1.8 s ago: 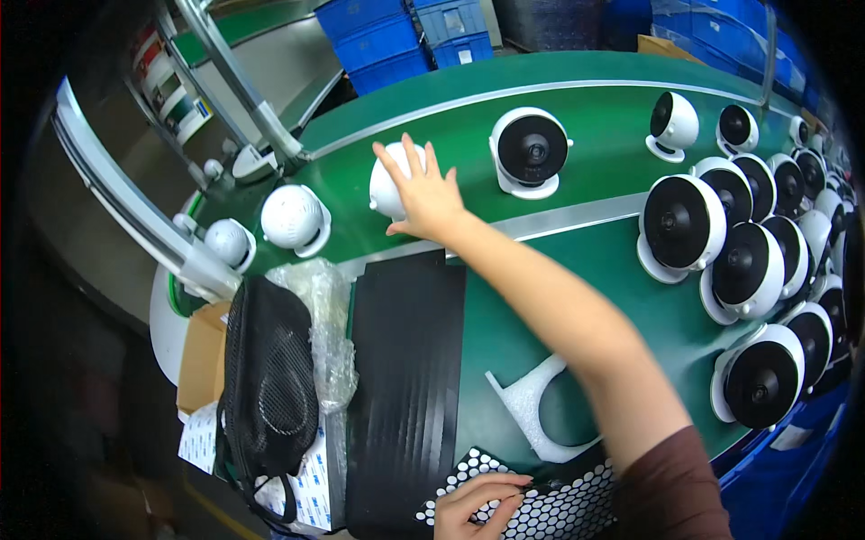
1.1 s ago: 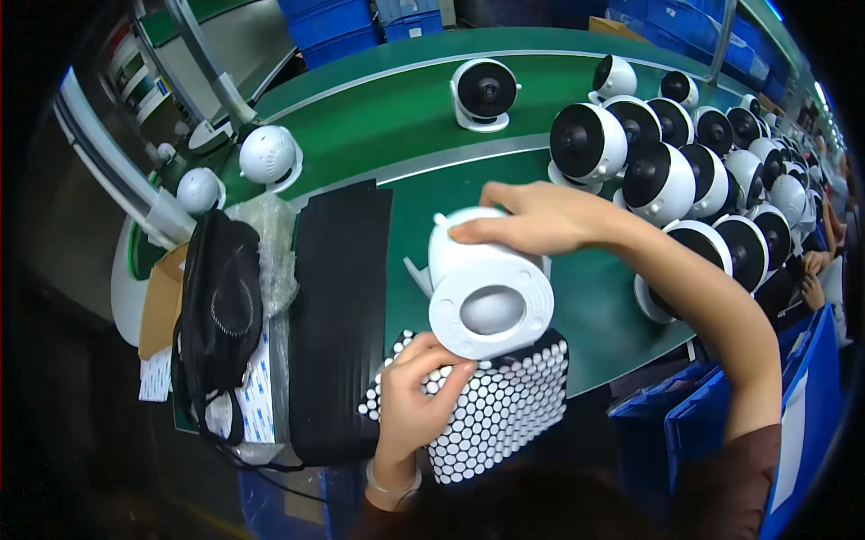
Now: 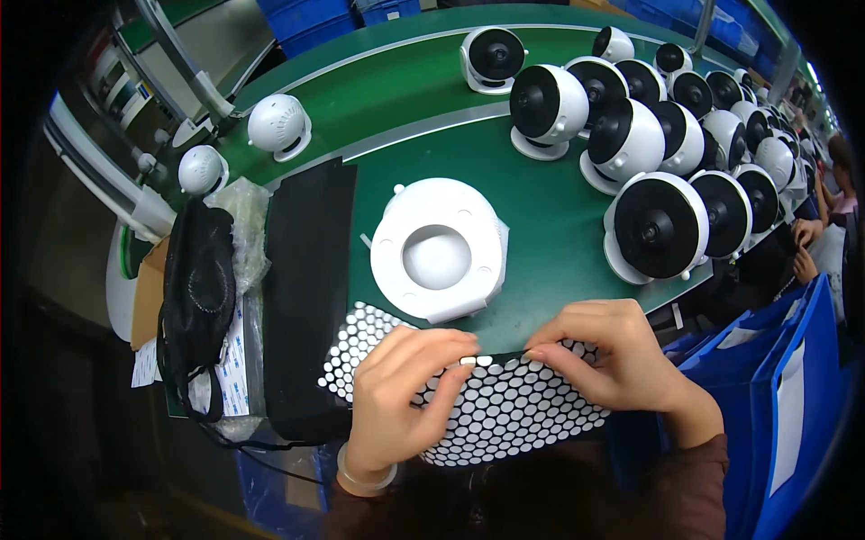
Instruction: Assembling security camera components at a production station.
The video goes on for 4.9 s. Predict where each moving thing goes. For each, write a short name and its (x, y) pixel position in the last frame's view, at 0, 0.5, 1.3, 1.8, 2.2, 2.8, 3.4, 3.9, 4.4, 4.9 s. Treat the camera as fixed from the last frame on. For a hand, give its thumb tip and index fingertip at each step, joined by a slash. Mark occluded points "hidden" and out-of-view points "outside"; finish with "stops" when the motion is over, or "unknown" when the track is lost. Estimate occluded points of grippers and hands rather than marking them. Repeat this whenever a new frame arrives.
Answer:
white and black round camera unit: (437, 250) (437, 250) (437, 250) (437, 250) (441, 251) (446, 254) (440, 255) (449, 253) (453, 247) (456, 248)
sheet of round adhesive pads: (514, 405) (508, 391) (489, 417) (487, 395) (480, 373) (471, 370) (451, 412) (449, 385) (446, 380) (449, 376)
left hand: (461, 374)/(468, 354) (481, 376)/(488, 360) (480, 367)/(480, 367) (467, 359)/(462, 357) (440, 347)/(441, 335) (446, 342)/(448, 333) (443, 389)/(443, 372) (430, 358)/(430, 344) (438, 332)/(437, 320) (442, 334)/(436, 323)
right hand: (540, 366)/(533, 353) (529, 372)/(518, 349) (517, 370)/(513, 359) (515, 344)/(511, 335) (521, 280)/(521, 271) (515, 279)/(522, 275) (500, 372)/(489, 356) (496, 343)/(492, 331) (467, 299)/(458, 288) (468, 300)/(460, 291)

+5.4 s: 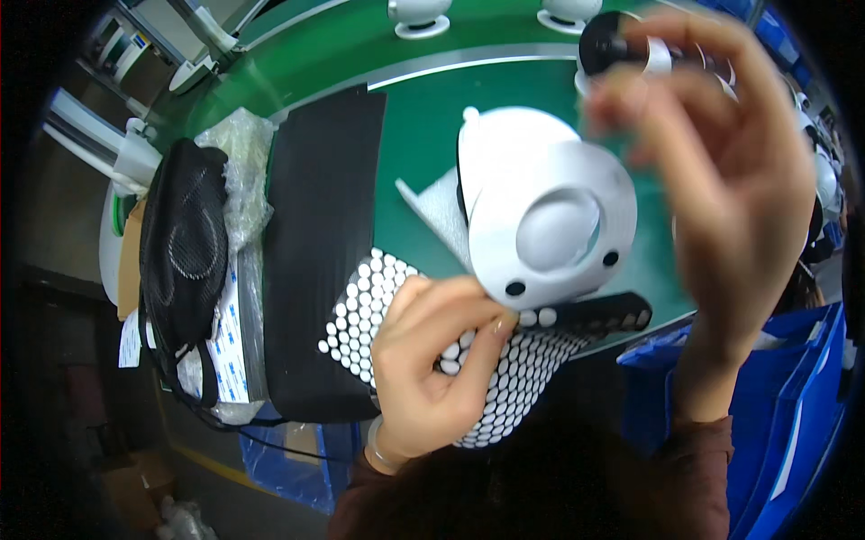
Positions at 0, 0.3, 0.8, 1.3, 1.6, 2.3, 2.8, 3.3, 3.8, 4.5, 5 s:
white and black round camera unit: (420, 15) (420, 15) (453, 6) (518, 46) (547, 54) stops
sheet of round adhesive pads: (520, 367) (533, 375) (526, 384) (502, 386) (501, 383) (558, 432) (563, 429) (558, 431) (553, 367) (553, 357) (539, 421)
left hand: (499, 323)/(501, 309) (498, 345)/(497, 331) (492, 346)/(486, 338) (453, 348)/(456, 334) (458, 345)/(463, 327) (545, 378)/(545, 373) (538, 374)/(546, 374) (533, 378)/(543, 377) (517, 343)/(515, 328) (513, 349)/(513, 332) (519, 393)/(527, 376)
right hand: (617, 91)/(613, 32) (429, 11)/outside (427, 10)/outside (496, 45)/(532, 0) (651, 112)/(648, 48) (600, 370)/(605, 368) (596, 372)/(601, 365) (603, 377)/(606, 373) (625, 187)/(622, 185) (616, 173)/(620, 162) (591, 385)/(588, 367)

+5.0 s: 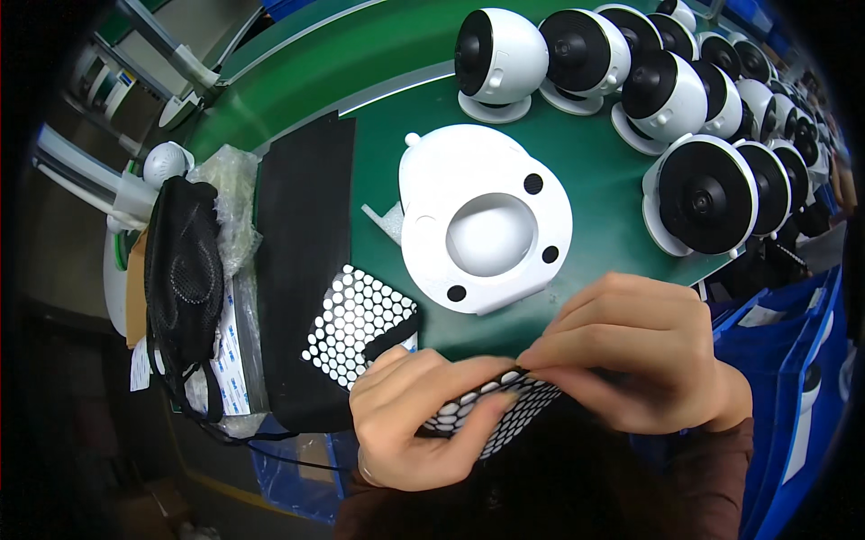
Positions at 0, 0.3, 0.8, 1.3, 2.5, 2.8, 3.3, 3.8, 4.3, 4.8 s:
white and black round camera unit: (485, 217) (485, 217) (485, 217) (465, 219) (454, 217) (316, 96) (318, 51) (360, 34) (374, 22) (419, 6)
white and black round camera unit: (168, 165) (168, 165) (168, 165) (168, 165) (168, 165) (168, 165) (168, 165) (168, 165) (168, 165) (276, 33)
sheet of round adhesive pads: (500, 409) (505, 417) (503, 415) (487, 370) (480, 364) (416, 375) (420, 382) (425, 386) (436, 380) (430, 375)
left hand: (484, 384)/(486, 366) (488, 375)/(494, 364) (479, 369)/(486, 355) (452, 327)/(449, 309) (460, 318)/(455, 301) (370, 335)/(363, 320) (381, 348)/(379, 338) (394, 364)/(392, 351) (399, 369)/(397, 355) (398, 361)/(397, 351)
right hand: (551, 373)/(540, 354) (551, 368)/(546, 360) (545, 358)/(553, 346) (479, 203)/(478, 187) (445, 238)/(438, 200) (296, 44)/(312, 52) (377, 57)/(369, 61) (408, 73)/(406, 68) (394, 73)/(400, 73) (308, 93)/(295, 33)

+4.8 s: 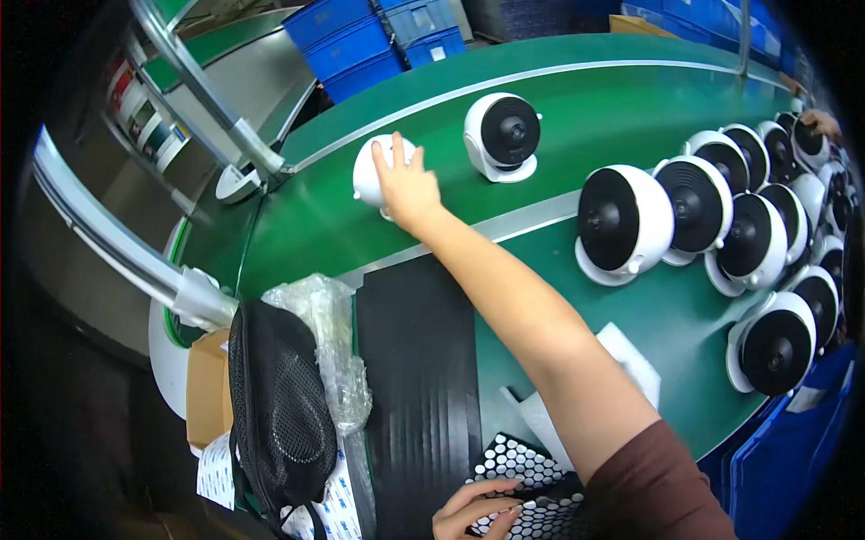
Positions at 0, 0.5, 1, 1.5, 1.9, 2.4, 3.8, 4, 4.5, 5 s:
white and black round camera unit: (385, 174) (574, 455) (591, 405) (616, 463) (616, 463) (616, 463) (616, 463) (616, 463) (606, 440) (619, 444)
sheet of round adhesive pads: (543, 520) (540, 528) (582, 527) outside outside outside outside outside (597, 533) (606, 525)
small black round pad: hidden hidden hidden hidden hidden hidden hidden hidden (665, 456) (653, 441)
left hand: (513, 509)/(514, 503) (510, 497)/(509, 491) (567, 494)/(566, 488) outside/(581, 536) (620, 531)/(622, 532) (583, 519)/(582, 517) (595, 529)/(609, 516) (605, 521)/(619, 506) (576, 508)/(579, 501) (594, 499)/(598, 491)
right hand: (388, 210)/(373, 139) (568, 351)/(545, 308) (591, 370)/(579, 311) (645, 533)/(648, 522) (657, 520)/(662, 515) (641, 516)/(643, 521) (656, 513)/(651, 511) (663, 500)/(660, 504) (682, 461)/(686, 456) (667, 443)/(670, 435)

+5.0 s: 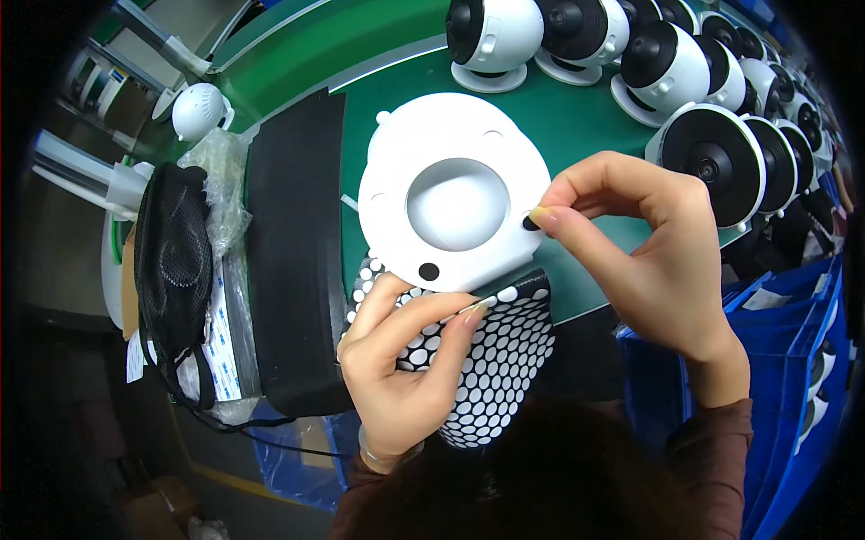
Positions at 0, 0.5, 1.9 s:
sheet of round adhesive pads: (489, 358) (470, 381) (461, 363)
left hand: (468, 314)/(465, 295) (436, 339)/(430, 325) (437, 316)/(432, 298)
right hand: (545, 216)/(549, 208) (558, 197)/(557, 138) (549, 141)/(545, 135)

